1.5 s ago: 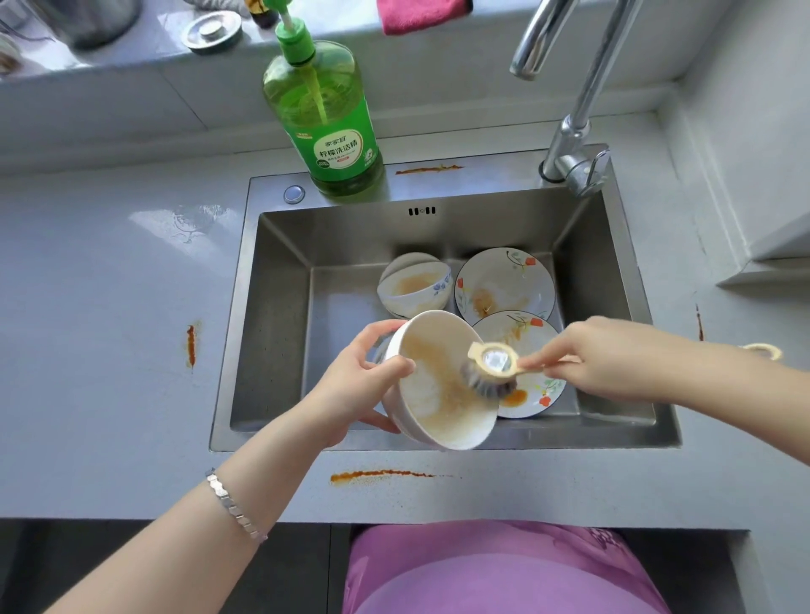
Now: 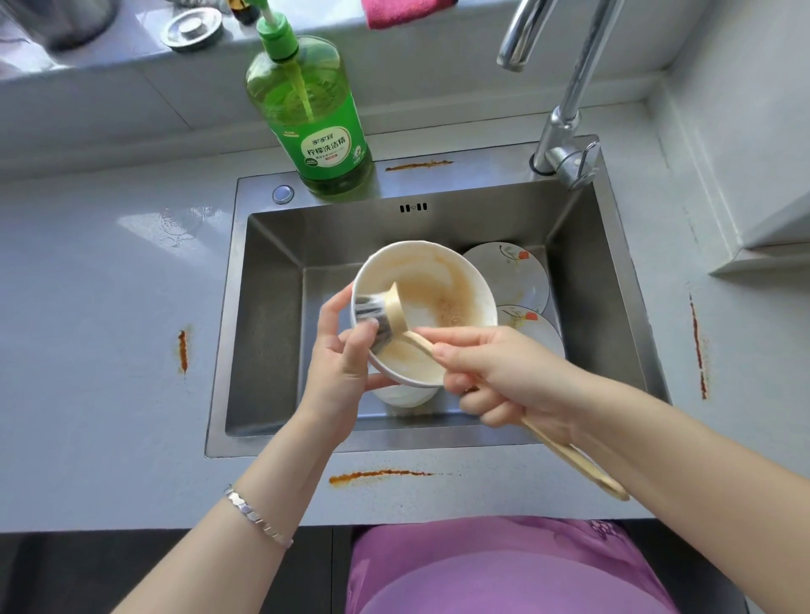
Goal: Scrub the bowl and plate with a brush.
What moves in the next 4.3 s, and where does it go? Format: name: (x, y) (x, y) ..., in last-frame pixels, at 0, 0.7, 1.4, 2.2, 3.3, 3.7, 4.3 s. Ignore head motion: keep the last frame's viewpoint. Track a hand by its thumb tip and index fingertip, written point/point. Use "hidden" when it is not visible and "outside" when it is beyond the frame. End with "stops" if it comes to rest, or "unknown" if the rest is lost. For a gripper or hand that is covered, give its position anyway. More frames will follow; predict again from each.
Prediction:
white bowl with line pattern: (424, 310) (405, 352) (463, 356) (423, 365) (402, 337) (407, 326) (376, 296)
long-handled beige dish brush: (392, 315) (474, 347) (520, 311) (475, 321) (458, 303) (477, 287) (417, 322)
left hand: (383, 323)/(373, 283) (368, 335)/(360, 306) (426, 353)/(415, 312) (427, 374)/(425, 342) (411, 348)/(410, 314) (398, 347)/(399, 306) (370, 278)/(372, 267)
right hand: (428, 344)/(399, 324) (518, 353)/(488, 339) (499, 348)/(507, 326) (513, 352)/(481, 331) (497, 336)/(470, 306) (518, 313)/(489, 295) (452, 369)/(421, 332)

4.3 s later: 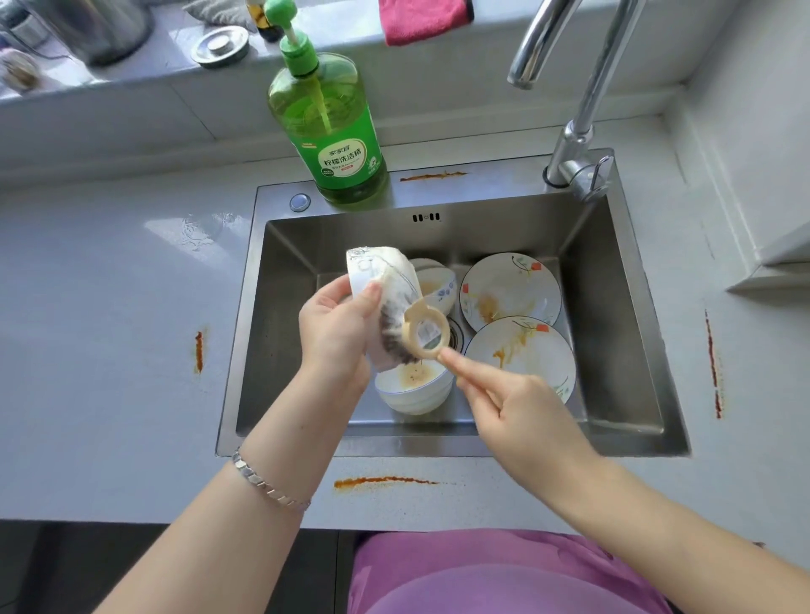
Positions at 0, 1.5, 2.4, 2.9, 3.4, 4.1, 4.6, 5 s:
white bowl with line pattern: (385, 304) (398, 269) (398, 371) (388, 327) (391, 324) (370, 324) (341, 331) (332, 324)
long-handled beige dish brush: (424, 330) (466, 331) (446, 326) (461, 300) (436, 290) (440, 347) (462, 336) (453, 331)
left hand: (379, 286)/(382, 275) (370, 268)/(368, 253) (390, 360)/(394, 340) (361, 308)/(366, 294) (369, 303)/(368, 292) (354, 307)/(353, 298) (343, 341)/(337, 345) (353, 352)/(349, 354)
right hand: (457, 378)/(427, 340) (484, 370)/(471, 340) (490, 352)/(463, 331) (493, 331)/(474, 306) (462, 328)/(446, 301) (466, 369)/(446, 353) (480, 364)/(470, 346) (467, 356)/(459, 338)

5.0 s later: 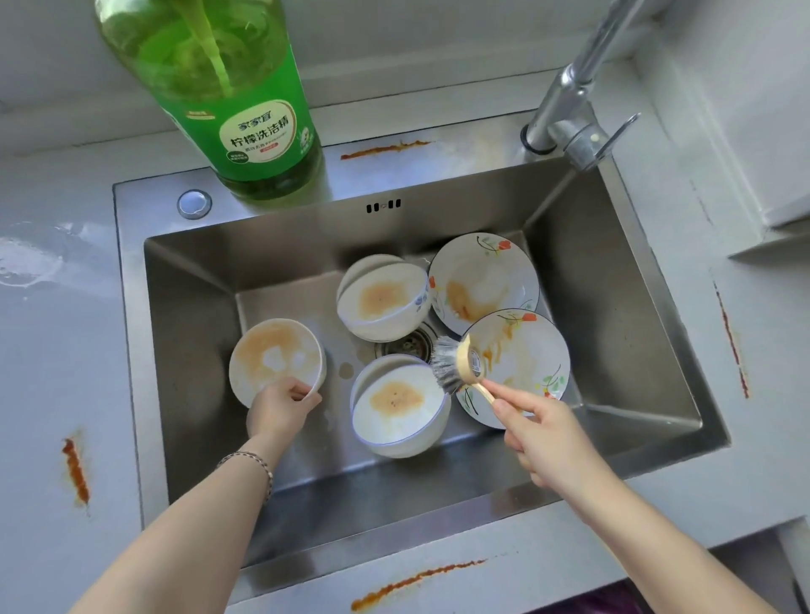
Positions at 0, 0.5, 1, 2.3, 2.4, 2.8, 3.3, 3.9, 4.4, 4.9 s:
floral plate with blue rim: (516, 361) (516, 361) (534, 363) (566, 432) (574, 446) (571, 466) (573, 484) (521, 473) (520, 473) (584, 485)
long-handled beige dish brush: (466, 362) (572, 340) (643, 332) (614, 283) (594, 297) (546, 346) (503, 460) (547, 485) (556, 418) (461, 404)
left hand: (315, 394)/(312, 397) (456, 352)/(446, 331) (480, 357)/(488, 330) (510, 519)/(441, 393) (522, 536)/(433, 393) (510, 544)/(415, 381) (516, 560)/(418, 389) (474, 525)/(376, 388) (463, 538)/(367, 373) (501, 559)/(422, 380)
right hand: (494, 395)/(475, 369) (606, 371)/(577, 349) (673, 371)/(648, 344) (647, 343)/(620, 291) (651, 335)/(601, 299) (606, 368)/(551, 357) (576, 484)/(522, 474) (610, 494)/(554, 486) (607, 441)/(559, 431) (534, 438)/(480, 420)

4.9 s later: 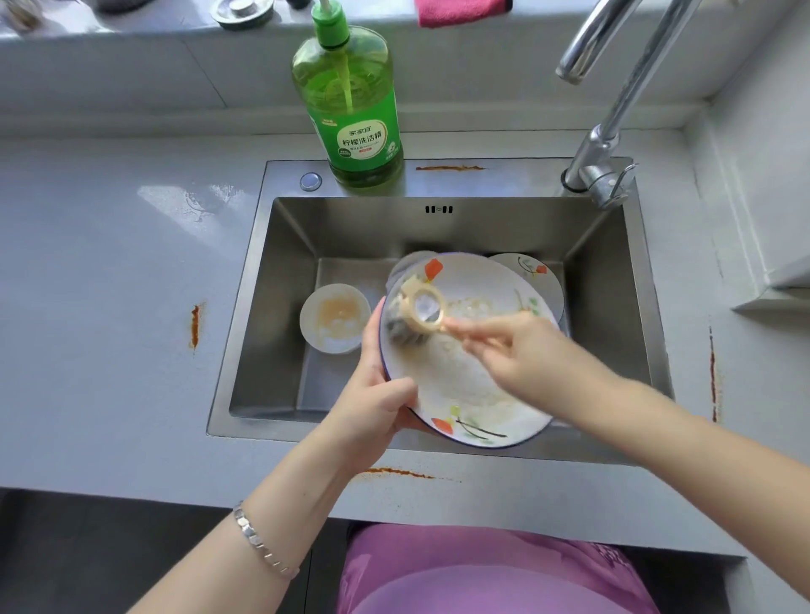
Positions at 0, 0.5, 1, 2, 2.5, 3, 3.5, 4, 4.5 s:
floral plate with blue rim: (468, 351) (467, 362) (467, 361) (439, 346) (430, 330) (433, 324) (422, 347) (435, 348) (468, 363)
long-handled beige dish brush: (421, 308) (457, 299) (428, 313) (465, 383) (443, 375) (411, 353) (459, 391) (550, 293) (558, 297)
left hand: (416, 401)/(405, 292) (413, 407)/(410, 301) (413, 400)/(419, 297) (396, 393)/(387, 286) (394, 382)/(375, 280) (386, 382)/(372, 278) (380, 391)/(369, 289) (386, 395)/(380, 303) (406, 388)/(399, 328)
right hand: (462, 342)/(432, 324) (489, 331)/(459, 308) (464, 348)/(437, 326) (511, 395)/(482, 387) (487, 401)/(457, 386) (453, 383)/(423, 370) (496, 415)/(467, 408) (546, 345)/(552, 302) (535, 361)/(537, 315)

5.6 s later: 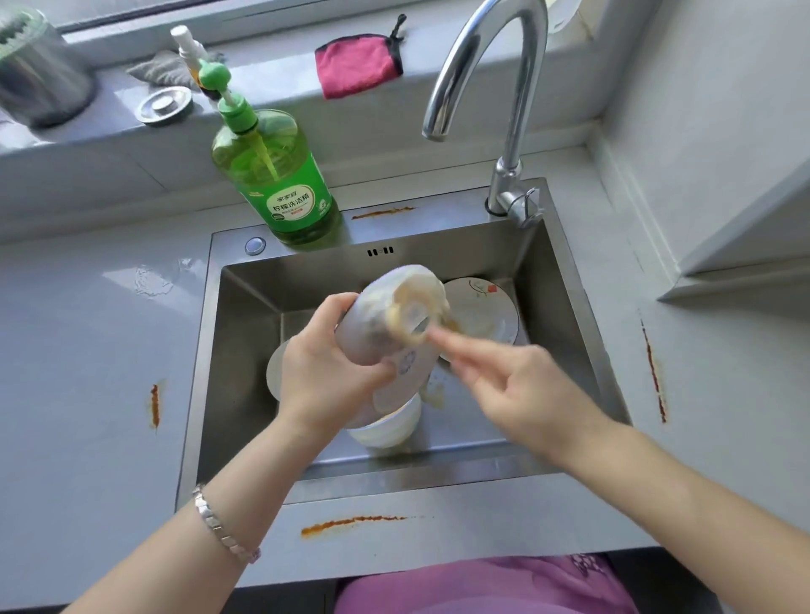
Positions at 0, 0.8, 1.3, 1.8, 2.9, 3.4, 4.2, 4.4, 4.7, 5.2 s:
floral plate with blue rim: (392, 348) (386, 364) (392, 344) (414, 365) (366, 389) (383, 339) (378, 381) (370, 385) stops
long-handled beige dish brush: (415, 313) (427, 299) (495, 301) (491, 274) (437, 303) (483, 305) (402, 307) (441, 302) (443, 308) (428, 302)
left hand: (398, 361)/(375, 306) (381, 367)/(357, 327) (381, 361)/(335, 327) (393, 366)/(358, 293) (364, 383)/(352, 328) (366, 354)/(302, 275) (377, 388)/(336, 330) (369, 392)/(331, 333) (363, 392)/(330, 335) (365, 390)/(337, 334)
right hand: (449, 363)/(417, 333) (453, 345)/(434, 309) (463, 349)/(486, 308) (481, 350)/(491, 288) (463, 324)/(438, 295) (466, 332)/(467, 314) (447, 360)/(415, 329) (471, 332)/(438, 307) (468, 333)/(439, 307) (463, 328)/(435, 301)

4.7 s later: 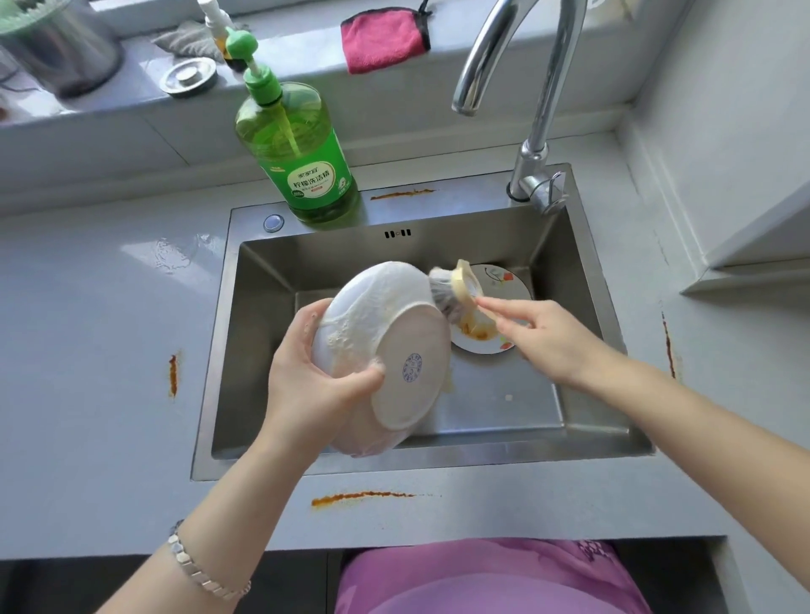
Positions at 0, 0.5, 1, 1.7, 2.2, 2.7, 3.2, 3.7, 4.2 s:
floral plate with blue rim: (383, 358) (382, 361) (379, 351) (356, 291) (371, 291) (349, 291) (370, 320) (389, 360) (399, 377)
long-handled beige dish brush: (463, 289) (448, 282) (428, 273) (453, 310) (470, 302) (420, 338) (447, 335) (451, 340) (449, 307)
left hand: (381, 366)/(351, 308) (383, 365)/(357, 308) (377, 354)/(344, 303) (342, 291)/(295, 258) (360, 288)/(305, 260) (348, 285)/(275, 274) (379, 316)/(327, 277) (381, 349)/(342, 308) (387, 367)/(364, 319)
right hand: (488, 314)/(459, 287) (483, 309)/(455, 282) (469, 309)/(443, 273) (482, 342)/(462, 313) (490, 339)/(473, 311) (445, 383)/(422, 348) (473, 374)/(447, 346) (476, 376)/(445, 344) (481, 342)/(453, 314)

